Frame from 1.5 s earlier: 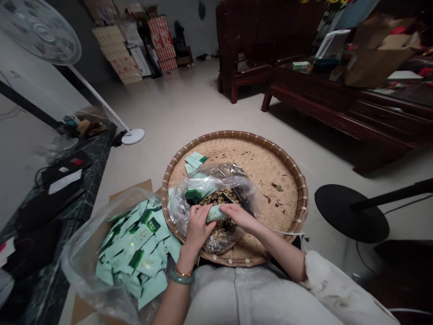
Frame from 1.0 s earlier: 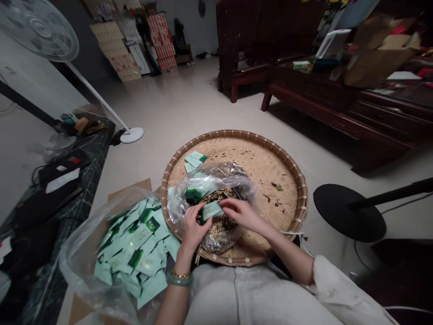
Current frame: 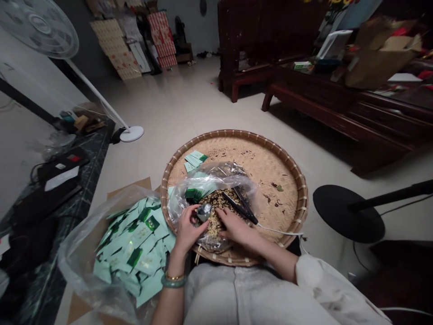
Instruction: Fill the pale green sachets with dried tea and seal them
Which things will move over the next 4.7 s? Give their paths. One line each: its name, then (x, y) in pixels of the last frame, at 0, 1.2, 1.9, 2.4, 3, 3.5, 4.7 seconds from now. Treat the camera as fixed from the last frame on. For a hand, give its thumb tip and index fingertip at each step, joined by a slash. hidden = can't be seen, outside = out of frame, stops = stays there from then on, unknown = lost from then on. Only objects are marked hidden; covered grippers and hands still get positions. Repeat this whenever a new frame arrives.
pale green sachet: (202, 213) (195, 211) (196, 211) (197, 210) (197, 210) (199, 210) (211, 210)
left hand: (205, 220)/(199, 206) (201, 215)/(193, 204) (201, 215)/(192, 204) (203, 216)/(194, 204) (203, 215)/(194, 204) (205, 216)/(197, 203) (214, 215)/(210, 202)
right hand: (222, 233)/(215, 211) (212, 226)/(210, 227) (218, 228)/(208, 216) (217, 229)/(207, 218) (217, 232)/(206, 212) (221, 213)/(215, 208) (218, 206)/(208, 205)

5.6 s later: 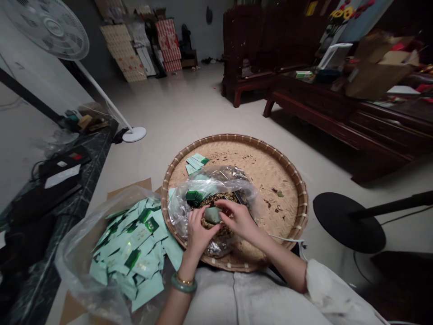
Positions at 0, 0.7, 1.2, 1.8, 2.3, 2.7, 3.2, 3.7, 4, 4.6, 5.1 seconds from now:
pale green sachet: (212, 216) (202, 218) (207, 222) (212, 224) (217, 225) (211, 223) (199, 224) (197, 224) (202, 221) (210, 217) (209, 217)
left hand: (217, 222)/(209, 208) (204, 221)/(200, 215) (202, 223)/(205, 219) (203, 229)/(210, 217) (205, 232)/(216, 217) (207, 227)/(211, 215) (204, 227)/(200, 217) (203, 227)/(200, 218) (207, 225)/(203, 217) (212, 222)/(209, 213) (213, 222)/(210, 213)
right hand: (221, 214)/(214, 205) (225, 219)/(220, 216) (216, 222)/(213, 224) (226, 225)/(218, 229) (223, 225)/(223, 227) (224, 214)/(222, 215) (219, 203)/(214, 201) (215, 209)/(211, 208) (221, 205)/(218, 202) (220, 206)/(217, 202) (216, 209)/(209, 206)

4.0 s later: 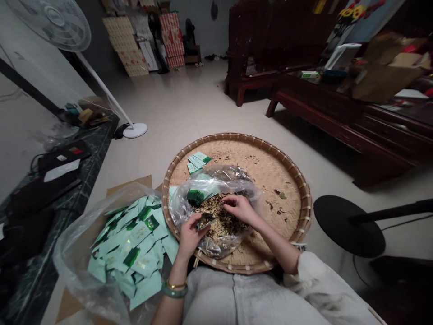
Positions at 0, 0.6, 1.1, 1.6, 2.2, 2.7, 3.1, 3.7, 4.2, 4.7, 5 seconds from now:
pale green sachet: (204, 221) (212, 217) (212, 218) (210, 222) (218, 224) (215, 227) (218, 225) (207, 220) stops
left hand: (209, 226)/(205, 217) (215, 223)/(211, 214) (216, 223)/(213, 214) (214, 225)/(212, 214) (222, 230)/(222, 218) (218, 230)/(217, 217) (219, 231)/(219, 216) (214, 223)/(210, 211) (212, 222)/(207, 211) stops
right hand: (224, 206)/(220, 203) (224, 207)/(221, 203) (220, 210)/(213, 207) (226, 221)/(219, 214) (229, 231)/(228, 226) (231, 230)/(228, 232) (229, 227)/(228, 229) (229, 209)/(225, 204) (231, 206)/(230, 203) (231, 203)/(229, 200) (231, 205)/(227, 200)

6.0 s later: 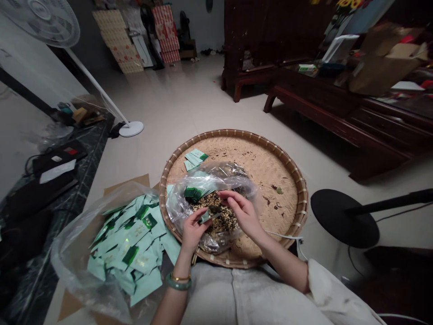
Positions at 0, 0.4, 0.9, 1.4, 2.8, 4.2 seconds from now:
pale green sachet: (206, 216) (204, 217) (204, 214) (204, 214) (211, 217) (221, 215)
left hand: (210, 220)/(205, 209) (206, 221)/(201, 211) (208, 221)/(202, 209) (206, 220)/(200, 209) (209, 222)/(205, 211) (219, 229)/(217, 221)
right hand: (229, 199)/(221, 194) (223, 214)/(218, 211) (225, 202)/(222, 201) (225, 201)/(219, 200) (219, 209)/(217, 210) (223, 207)/(228, 210)

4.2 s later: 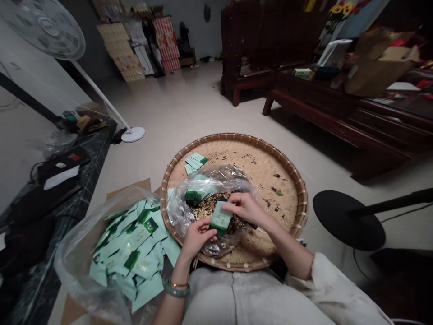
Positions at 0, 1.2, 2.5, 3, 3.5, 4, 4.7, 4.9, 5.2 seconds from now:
pale green sachet: (221, 218) (217, 233) (217, 234) (212, 218) (209, 219) (216, 225) (218, 223) (217, 222) (214, 220)
black handheld heat sealer: (248, 221) (248, 221) (248, 221) (240, 208) (233, 206) stops
left hand: (218, 231)/(217, 223) (213, 228)/(210, 226) (217, 218)/(214, 222) (221, 219)/(218, 217) (217, 218)/(216, 217) (226, 224)/(221, 222) (213, 214)/(216, 217) (212, 214)/(214, 215) (211, 215)/(213, 215)
right hand: (222, 209)/(227, 212) (230, 239)/(223, 226) (214, 215)/(216, 216) (233, 206)/(232, 194) (235, 215)/(232, 201) (230, 219)/(224, 207) (229, 216)/(225, 207) (230, 214)/(227, 206) (232, 214)/(228, 204)

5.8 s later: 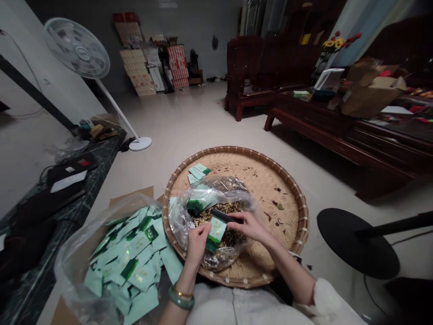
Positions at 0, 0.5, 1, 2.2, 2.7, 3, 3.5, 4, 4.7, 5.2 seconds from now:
pale green sachet: hidden hidden hidden (197, 206) (216, 222) (218, 227) (220, 231) (220, 227) (221, 228) (211, 223)
black handheld heat sealer: (227, 218) (227, 217) (237, 212) (234, 210) stops
left hand: (212, 224)/(214, 224) (211, 224)/(212, 223) (211, 225)/(213, 226) (196, 210)/(198, 208) (214, 227)/(210, 216) (218, 230)/(215, 223) (215, 232)/(217, 225) (214, 228)/(214, 226) (215, 236)/(220, 217) (210, 229)/(208, 216)
right hand: (227, 225)/(224, 217) (227, 223)/(225, 216) (235, 211)/(231, 204) (226, 215)/(222, 222) (221, 221)/(220, 209) (224, 219)/(218, 208) (225, 217)/(226, 219) (222, 225)/(223, 230) (223, 218)/(221, 230) (233, 211)/(224, 217)

